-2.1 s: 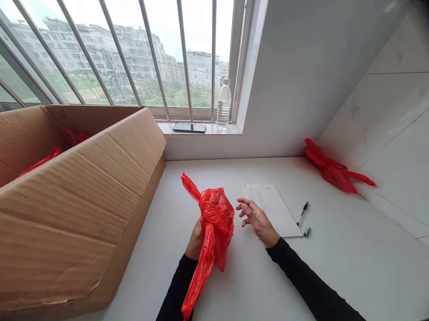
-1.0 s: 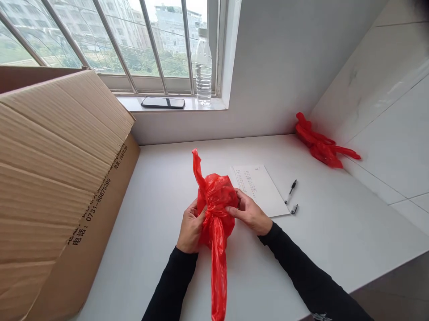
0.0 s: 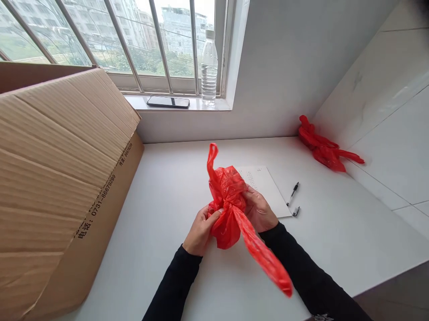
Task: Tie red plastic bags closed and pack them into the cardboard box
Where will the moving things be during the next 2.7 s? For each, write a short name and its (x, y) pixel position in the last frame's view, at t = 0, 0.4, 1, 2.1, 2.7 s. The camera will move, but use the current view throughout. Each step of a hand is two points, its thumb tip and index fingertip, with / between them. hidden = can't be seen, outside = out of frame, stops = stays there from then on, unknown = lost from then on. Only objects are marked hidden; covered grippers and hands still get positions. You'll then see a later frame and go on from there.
left hand: (224, 207)/(226, 208) (222, 204)/(219, 213) (223, 206)/(219, 215) (220, 206)/(220, 196) (225, 209)/(221, 198)
right hand: (243, 190)/(234, 184) (233, 200)/(229, 190) (236, 195)/(229, 192) (235, 202)/(234, 204) (235, 199)/(229, 192)

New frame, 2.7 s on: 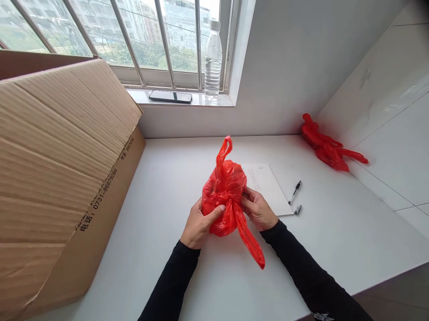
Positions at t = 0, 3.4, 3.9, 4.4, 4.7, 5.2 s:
knotted red plastic bag: (332, 154) hidden (325, 141) (304, 150) (212, 212) (217, 224)

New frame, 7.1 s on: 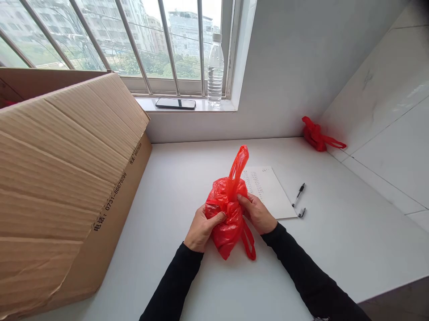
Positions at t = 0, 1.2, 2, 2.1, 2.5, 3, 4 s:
knotted red plastic bag: (226, 214) (224, 213) (227, 203) (225, 202) (224, 200) (226, 199) (228, 201)
left hand: (229, 212)/(227, 205) (225, 206)/(224, 206) (229, 212)/(226, 197) (227, 209)/(224, 199) (224, 207)/(222, 200) (231, 213)/(224, 193) (201, 201)/(205, 193)
right hand: (237, 195)/(230, 196) (236, 197)/(228, 198) (241, 193)/(231, 187) (234, 201)/(230, 189) (232, 207)/(230, 189) (234, 201)/(232, 188) (231, 207)/(229, 192)

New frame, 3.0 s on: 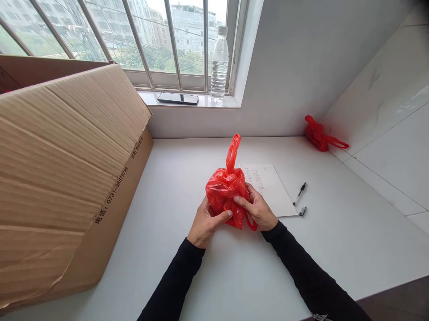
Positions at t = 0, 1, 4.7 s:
left hand: (233, 209)/(225, 190) (203, 196)/(206, 189) unknown
right hand: (236, 197)/(234, 184) (232, 203)/(231, 188) (298, 149)/(292, 148)

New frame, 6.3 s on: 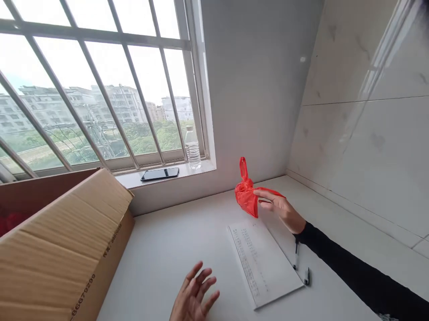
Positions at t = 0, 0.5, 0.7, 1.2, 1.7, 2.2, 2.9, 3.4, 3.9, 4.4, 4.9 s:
knotted red plastic bag: (248, 197) outside outside (216, 311) (223, 312) outside (228, 312) (214, 312) (213, 320) (207, 304) (215, 301)
right hand: (262, 205)/(254, 193) (220, 284)/(215, 270) (222, 294)/(218, 294) (233, 275)/(224, 263) (235, 276)/(227, 259) (231, 284)/(226, 279) (233, 277)/(228, 273) (225, 310)/(217, 292) (229, 298)/(219, 289) (225, 305)/(220, 287) (237, 269)/(227, 259)

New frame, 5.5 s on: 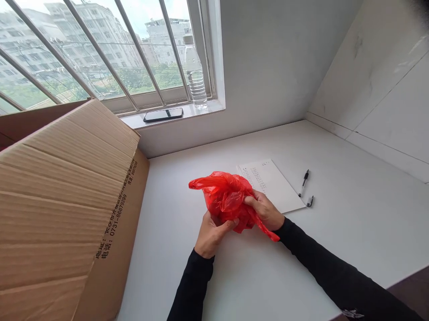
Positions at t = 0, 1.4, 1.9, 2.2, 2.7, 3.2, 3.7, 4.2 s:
left hand: (239, 219)/(234, 204) (228, 212)/(229, 204) (223, 205)/(225, 206) (229, 210)/(227, 205) (233, 213)/(225, 198) (227, 208)/(229, 205) (226, 206)/(222, 199) (231, 210)/(228, 201)
right hand: (241, 196)/(235, 198) (238, 203)/(234, 198) (235, 206)/(229, 194) (236, 205)/(231, 194) (241, 195)/(236, 191) (239, 197)/(233, 195) (237, 202)/(229, 195) (238, 198)/(235, 199)

